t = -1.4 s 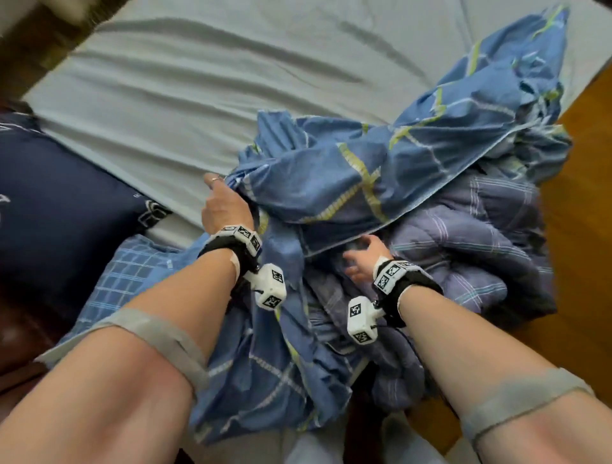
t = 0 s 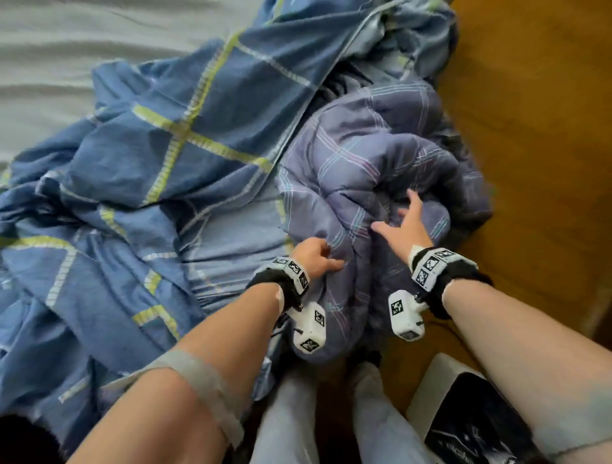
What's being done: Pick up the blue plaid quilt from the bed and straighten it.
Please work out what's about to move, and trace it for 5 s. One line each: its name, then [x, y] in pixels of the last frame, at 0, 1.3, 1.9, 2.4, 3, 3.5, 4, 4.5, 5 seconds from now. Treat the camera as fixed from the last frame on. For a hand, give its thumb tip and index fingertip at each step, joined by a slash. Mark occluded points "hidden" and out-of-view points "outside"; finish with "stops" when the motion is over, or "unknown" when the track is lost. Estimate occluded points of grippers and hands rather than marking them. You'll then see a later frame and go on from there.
purple-blue plaid quilt: [373, 191] [373, 191] [418, 200] [417, 196] [470, 169] outside hidden hidden hidden
left hand: [345, 265]/[329, 265] [408, 227]/[384, 228] [394, 218]/[384, 220] [425, 210]/[383, 231] [498, 178]/[451, 208] outside unknown
right hand: [373, 224]/[409, 194] [460, 203]/[489, 186] [449, 196]/[472, 205] [455, 201]/[452, 212] [534, 181]/[519, 188] outside unknown

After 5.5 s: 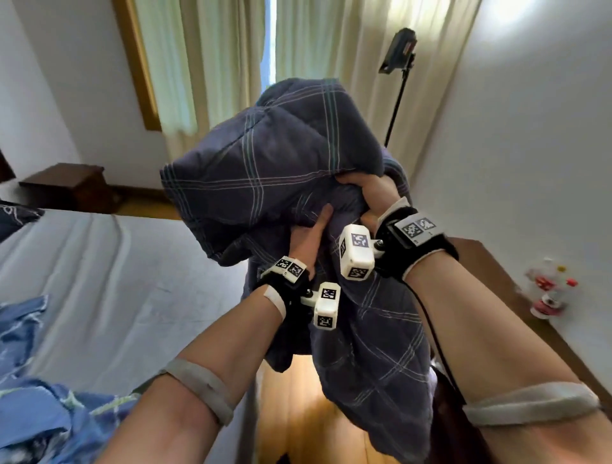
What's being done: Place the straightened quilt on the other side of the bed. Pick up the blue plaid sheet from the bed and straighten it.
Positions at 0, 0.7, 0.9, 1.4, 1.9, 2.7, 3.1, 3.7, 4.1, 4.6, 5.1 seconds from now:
purple-blue plaid quilt: [306, 210] [192, 152] [152, 150] [209, 277] [190, 286] stops
left hand: [332, 202]/[318, 214] [236, 119]/[219, 133] [204, 111]/[187, 127] [190, 201]/[193, 199] [189, 235]/[175, 245] [98, 444]/outside outside unknown
right hand: [330, 179]/[337, 178] [241, 99]/[239, 99] [206, 89]/[204, 93] [208, 193]/[207, 196] [183, 230]/[174, 233] [133, 369]/[108, 377] outside outside outside outside outside

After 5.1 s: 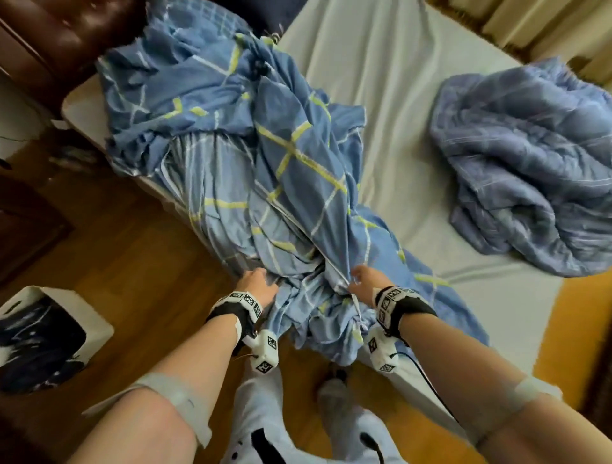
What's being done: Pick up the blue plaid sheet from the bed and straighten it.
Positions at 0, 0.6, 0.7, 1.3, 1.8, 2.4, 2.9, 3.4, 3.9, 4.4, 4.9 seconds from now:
blue sheet with yellow and white plaid: [277, 182] [290, 194] [291, 193] [292, 198] [297, 199] [293, 191] [300, 202] [294, 195] [291, 193] [286, 187] [280, 170]
left hand: [275, 285]/[266, 275] [296, 294]/[294, 297] [311, 270]/[310, 271] [317, 300]/[306, 288] [350, 310]/[339, 276] [372, 310]/[347, 279] [351, 311]/[352, 317] [367, 297]/[363, 262] [332, 297]/[292, 313] [323, 255]/[328, 246] [348, 241]/[345, 202]
right hand: [346, 286]/[353, 275] [362, 290]/[361, 299] [378, 287]/[375, 295] [376, 317]/[391, 294] [390, 333]/[387, 336] [452, 299]/[450, 311] [460, 308]/[458, 320] [378, 328]/[373, 293] [415, 264]/[412, 271] [388, 255]/[406, 248] [369, 268]/[373, 245]

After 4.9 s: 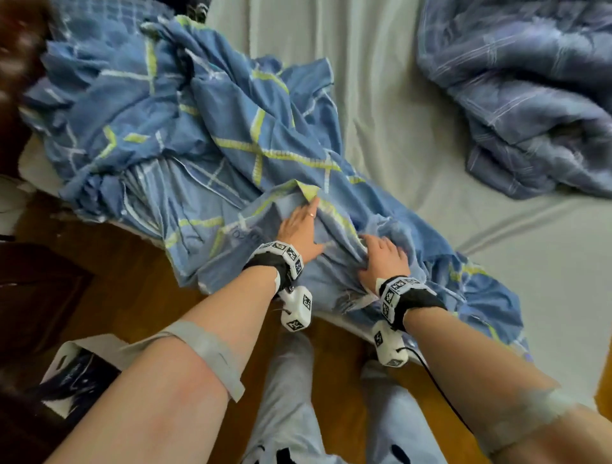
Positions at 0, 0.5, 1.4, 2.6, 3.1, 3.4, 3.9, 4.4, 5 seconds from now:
blue sheet with yellow and white plaid: [244, 172] [245, 182] [251, 185] [161, 316] outside outside outside outside hidden
left hand: [327, 244]/[313, 197] [317, 260]/[318, 245] [324, 253]/[330, 255] [375, 435]/[378, 357] outside outside outside outside outside
right hand: [362, 268]/[363, 238] [369, 254]/[374, 243] [398, 247]/[401, 242] outside/[481, 447] unknown

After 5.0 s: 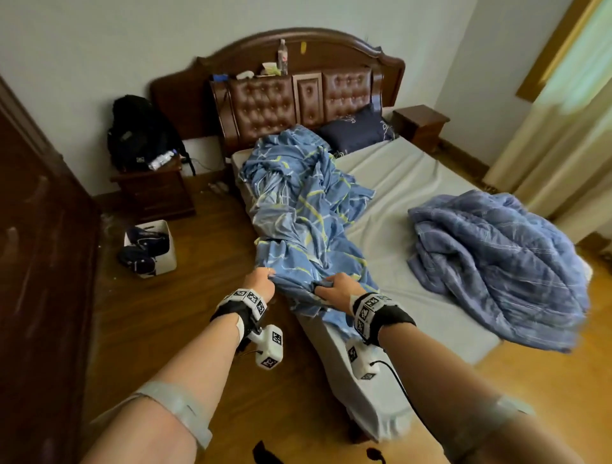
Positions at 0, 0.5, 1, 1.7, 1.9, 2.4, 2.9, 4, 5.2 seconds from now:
blue sheet with yellow and white plaid: [306, 215] [403, 214] [467, 209] [569, 196] [542, 190] [568, 181] outside outside outside
left hand: [264, 281]/[279, 276] [421, 259]/[426, 257] [552, 232]/[556, 228] [585, 232]/[545, 225] [562, 208]/[548, 209] [591, 204]/[578, 199] outside outside outside
right hand: [313, 287]/[325, 299] [460, 290]/[478, 296] [577, 255]/[580, 259] outside outside outside outside outside outside

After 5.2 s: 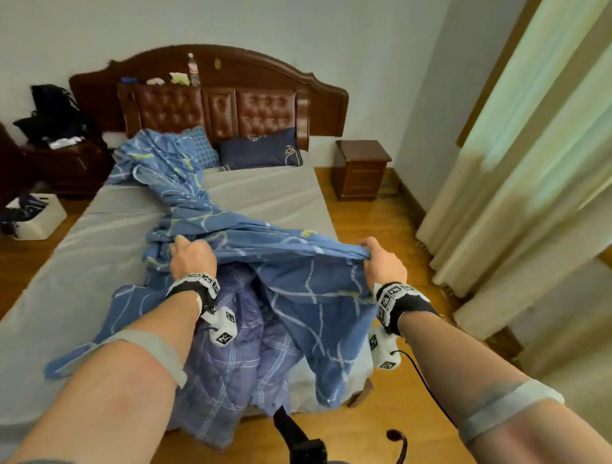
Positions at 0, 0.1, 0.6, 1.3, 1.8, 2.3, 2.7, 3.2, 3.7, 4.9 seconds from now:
blue sheet with yellow and white plaid: [220, 239] [209, 231] [121, 230] [133, 238] [119, 232] [70, 243] [53, 255] [13, 266] outside outside
left hand: [202, 253]/[203, 256] [207, 249]/[207, 253] [171, 258]/[158, 253] [126, 273]/[133, 266] [95, 274]/[113, 258] [10, 284]/[32, 280] [1, 288]/[28, 284] outside outside outside
right hand: [369, 262]/[362, 246] [370, 266]/[367, 251] [194, 274]/[182, 279] [215, 285]/[228, 273] [159, 255]/[149, 254] [170, 278]/[176, 276] [31, 325]/[73, 285] [1, 309]/[7, 291] outside outside/[13, 315]

